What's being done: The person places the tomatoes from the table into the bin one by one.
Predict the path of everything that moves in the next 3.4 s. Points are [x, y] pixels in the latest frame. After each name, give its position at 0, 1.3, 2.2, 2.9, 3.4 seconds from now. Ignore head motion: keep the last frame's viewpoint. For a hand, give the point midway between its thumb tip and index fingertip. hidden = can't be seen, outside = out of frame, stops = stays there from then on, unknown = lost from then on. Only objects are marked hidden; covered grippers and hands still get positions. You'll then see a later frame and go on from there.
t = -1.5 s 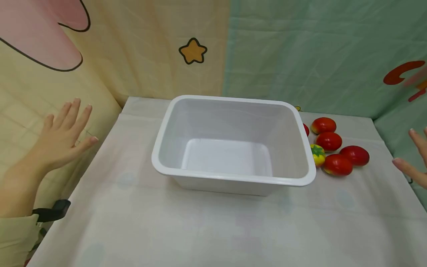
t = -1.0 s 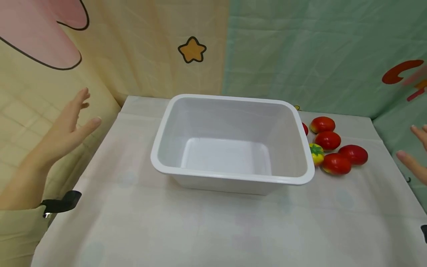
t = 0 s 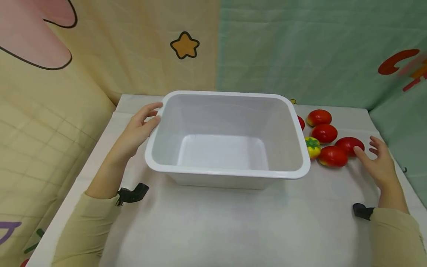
red plum tomato: [349, 146] [352, 145] [357, 109] [319, 91] [291, 87]
right hand: [365, 142] [358, 139] [365, 101] [324, 83] [295, 79]

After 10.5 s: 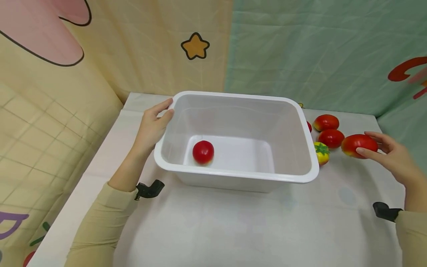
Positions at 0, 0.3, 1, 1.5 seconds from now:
red plum tomato: [359, 146] [360, 140] [352, 118] [336, 94]
right hand: [362, 139] [363, 133] [356, 110] [340, 86]

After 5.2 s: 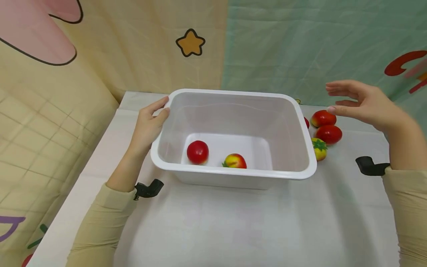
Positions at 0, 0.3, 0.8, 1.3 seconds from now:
right hand: [329, 97] [341, 117] [337, 141] [326, 147]

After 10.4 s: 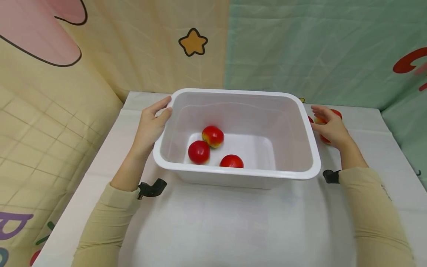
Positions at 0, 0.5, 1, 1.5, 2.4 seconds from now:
red plum tomato: [311, 120] [311, 120] [311, 119] [312, 113] [314, 102]

